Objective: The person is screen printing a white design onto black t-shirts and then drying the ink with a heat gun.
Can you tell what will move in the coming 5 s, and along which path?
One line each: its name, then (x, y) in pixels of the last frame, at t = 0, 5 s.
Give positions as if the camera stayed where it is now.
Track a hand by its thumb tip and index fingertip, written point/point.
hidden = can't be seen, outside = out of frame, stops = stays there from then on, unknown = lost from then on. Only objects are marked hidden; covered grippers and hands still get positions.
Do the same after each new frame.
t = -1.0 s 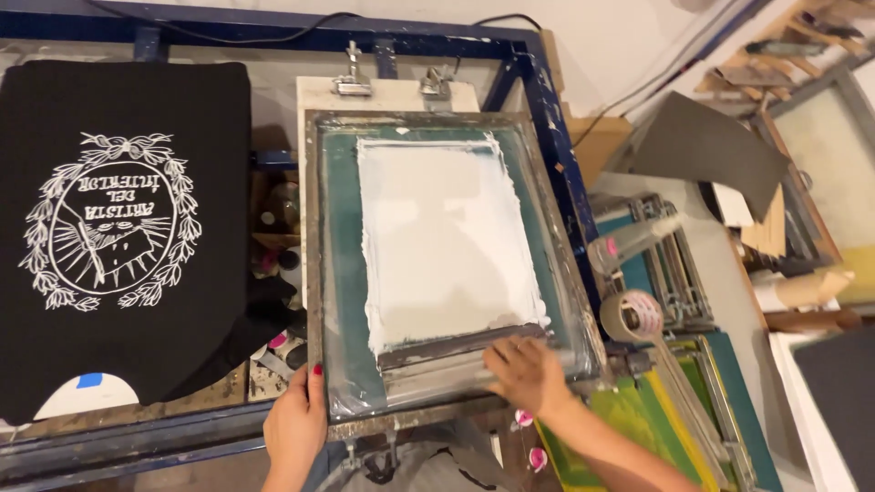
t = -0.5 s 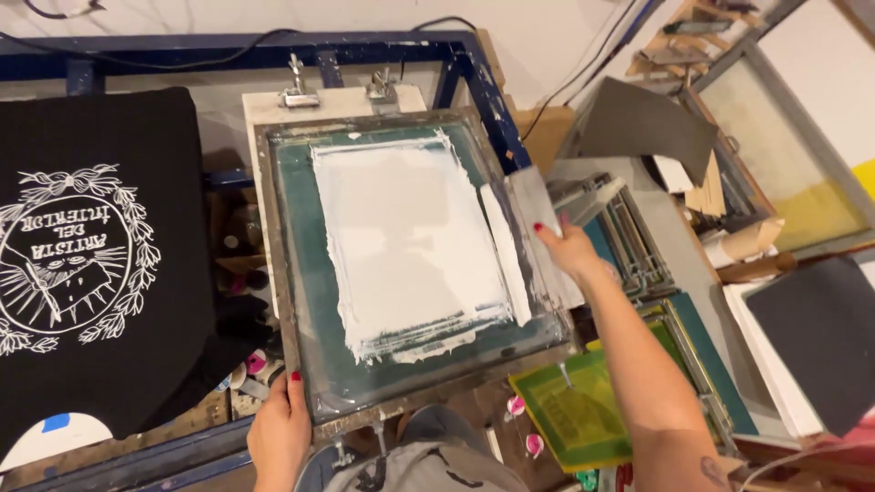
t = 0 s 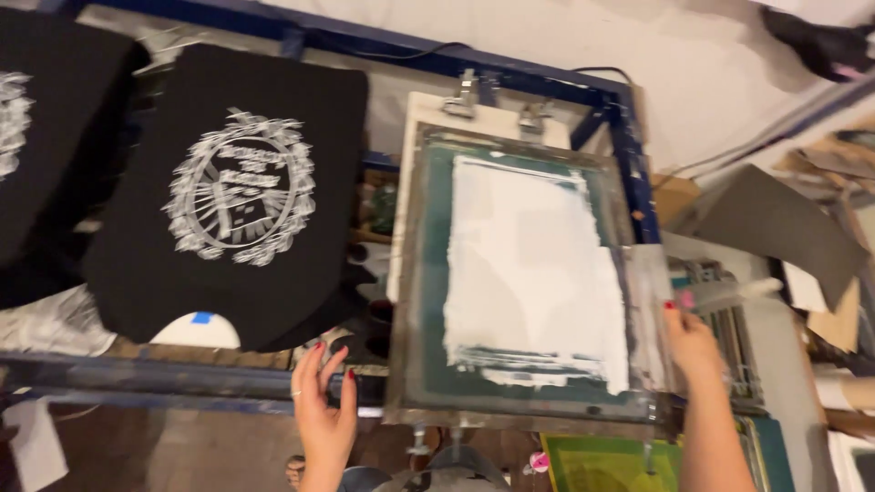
left hand: (344, 376)/(324, 347) outside
right hand: (667, 308)/(671, 319) outside

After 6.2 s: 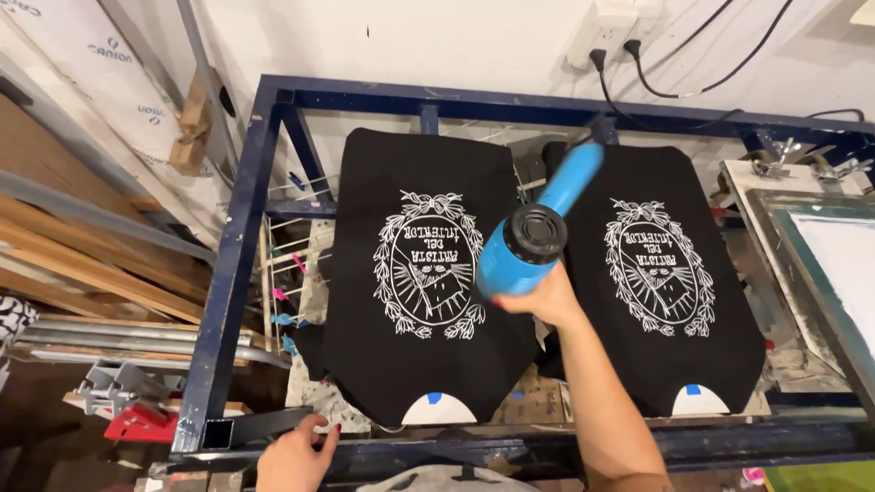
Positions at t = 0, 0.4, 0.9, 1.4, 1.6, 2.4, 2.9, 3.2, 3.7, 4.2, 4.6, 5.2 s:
blue heat gun: (533, 239) (505, 231) (448, 222) (451, 178) (431, 172) (461, 195) (504, 218) (531, 240) (537, 205) (511, 140) (484, 126) (440, 114)
right hand: (493, 300)/(506, 246) (459, 278)/(479, 229) (423, 287)/(425, 235) (403, 227)/(446, 177) (397, 232)/(418, 189) (433, 255)/(440, 201) (464, 269)/(478, 222) (495, 298)/(506, 252) (514, 267)/(515, 219) (464, 187)/(503, 143) (455, 181)/(474, 136) (408, 171)/(433, 126)

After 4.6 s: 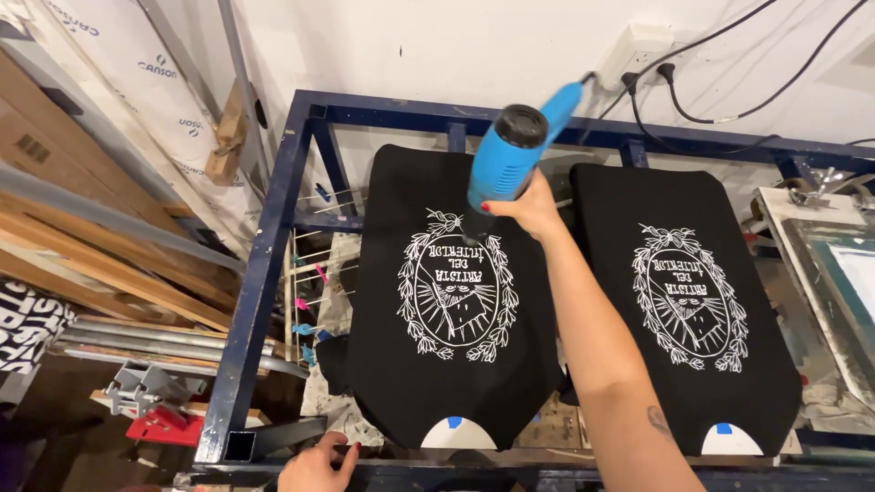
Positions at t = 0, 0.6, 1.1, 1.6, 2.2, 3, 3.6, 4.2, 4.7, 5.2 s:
blue heat gun: (514, 150) (471, 138) (473, 135) (514, 152) (561, 223) (548, 263) (467, 228) (461, 160) (505, 154) (504, 205)
right hand: (483, 204)/(503, 159) (436, 193)/(462, 148) (433, 186)/(460, 142) (479, 204)/(506, 156) (526, 278)/(538, 233) (503, 316)/(528, 258) (428, 288)/(443, 236) (415, 211)/(454, 162) (456, 194)/(505, 155) (463, 256)/(484, 210)

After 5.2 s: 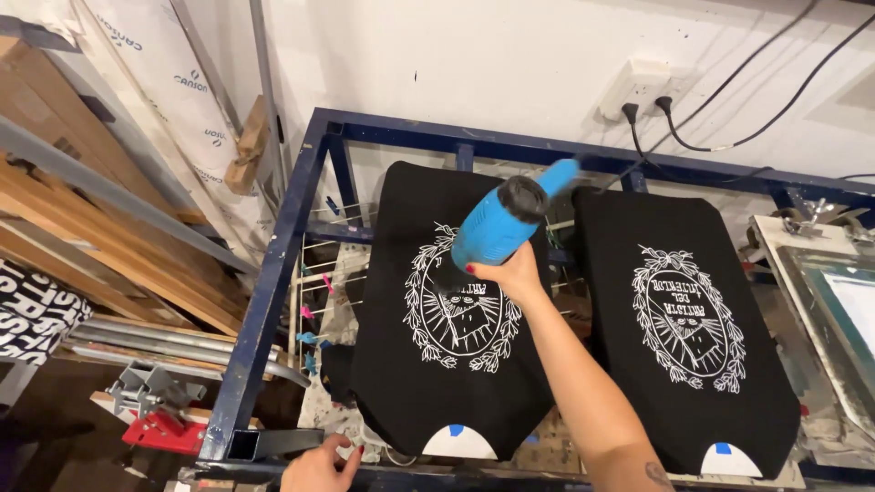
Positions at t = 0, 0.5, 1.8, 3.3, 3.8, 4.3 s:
blue heat gun: (506, 219) (525, 236) (564, 291) (530, 170) (483, 167) (465, 184)
right hand: (466, 266)/(487, 223) (480, 277)/(513, 230) (526, 348)/(539, 295) (489, 216)/(524, 183) (448, 220)/(477, 177) (432, 234)/(456, 188)

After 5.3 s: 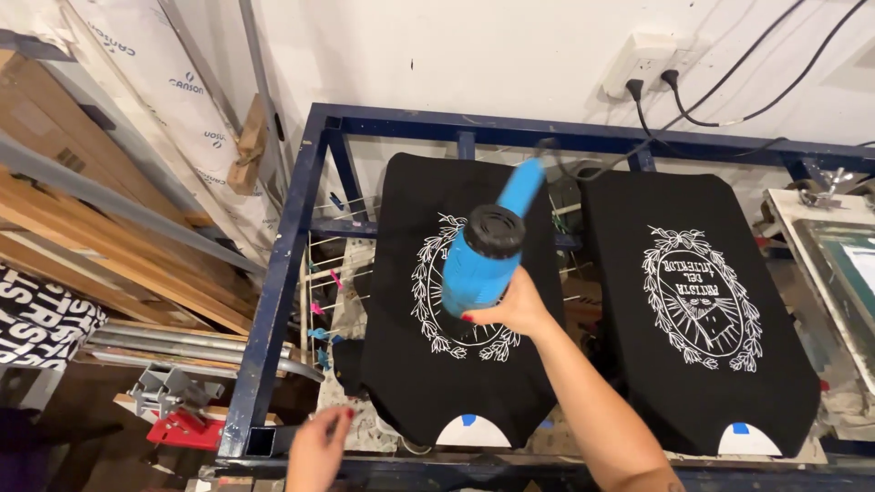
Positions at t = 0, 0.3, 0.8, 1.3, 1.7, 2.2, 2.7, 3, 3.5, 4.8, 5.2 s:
blue heat gun: (488, 249) (537, 279) (596, 296) (624, 293) (645, 274) (652, 305) (704, 303) (776, 353) outside (851, 307) (850, 299)
left hand: (346, 416)/(353, 411) (400, 306)/(402, 295) (468, 292)/(461, 256) (467, 311)/(462, 274) (480, 392)/(487, 348) (483, 274)/(478, 241) (514, 286)/(511, 248) (524, 373)/(533, 327) (444, 343)/(432, 307) (571, 461)/(547, 434) (562, 463)/(538, 438)
right hand: (464, 315)/(465, 271) (501, 350)/(518, 289) (542, 341)/(561, 307) (557, 332)/(588, 292) (580, 307)/(628, 258) (584, 355)/(611, 308) (615, 333)/(656, 268) (661, 381)/(711, 310) (812, 398)/(866, 340) (817, 363)/(824, 301) (801, 338)/(821, 287)

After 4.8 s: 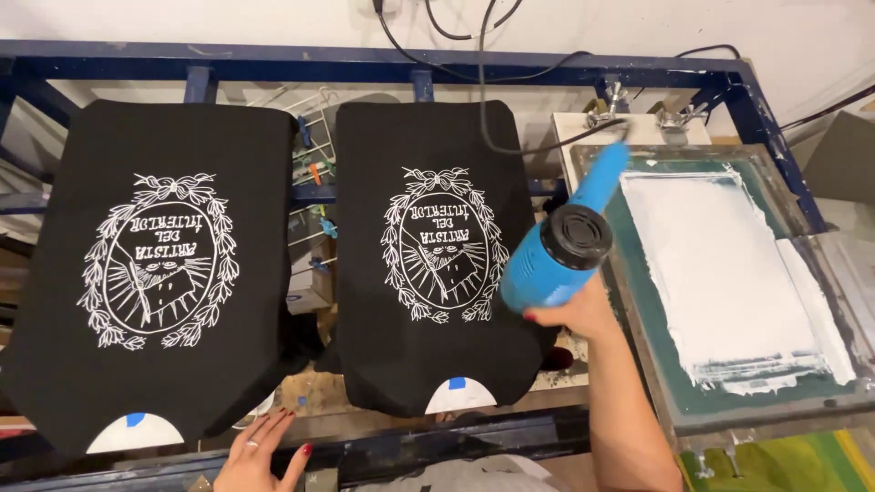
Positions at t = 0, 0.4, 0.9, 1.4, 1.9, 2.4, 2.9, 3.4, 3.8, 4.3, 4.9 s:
blue heat gun: (563, 247) (561, 238) (555, 252) (535, 228) (491, 230) (475, 193) (440, 172) (448, 130) (444, 125) (477, 103) (498, 109)
left hand: (308, 440)/(293, 414) (307, 441)/(292, 417) (316, 435)/(302, 422) stops
right hand: (526, 312)/(544, 243) (513, 287)/(540, 228) (515, 311)/(531, 247) (482, 272)/(512, 219) (457, 294)/(467, 235) (431, 241)/(464, 182) (408, 238)/(415, 183) (405, 183)/(444, 123) (404, 184)/(419, 137) (424, 147)/(470, 98) (448, 157)/(494, 108)

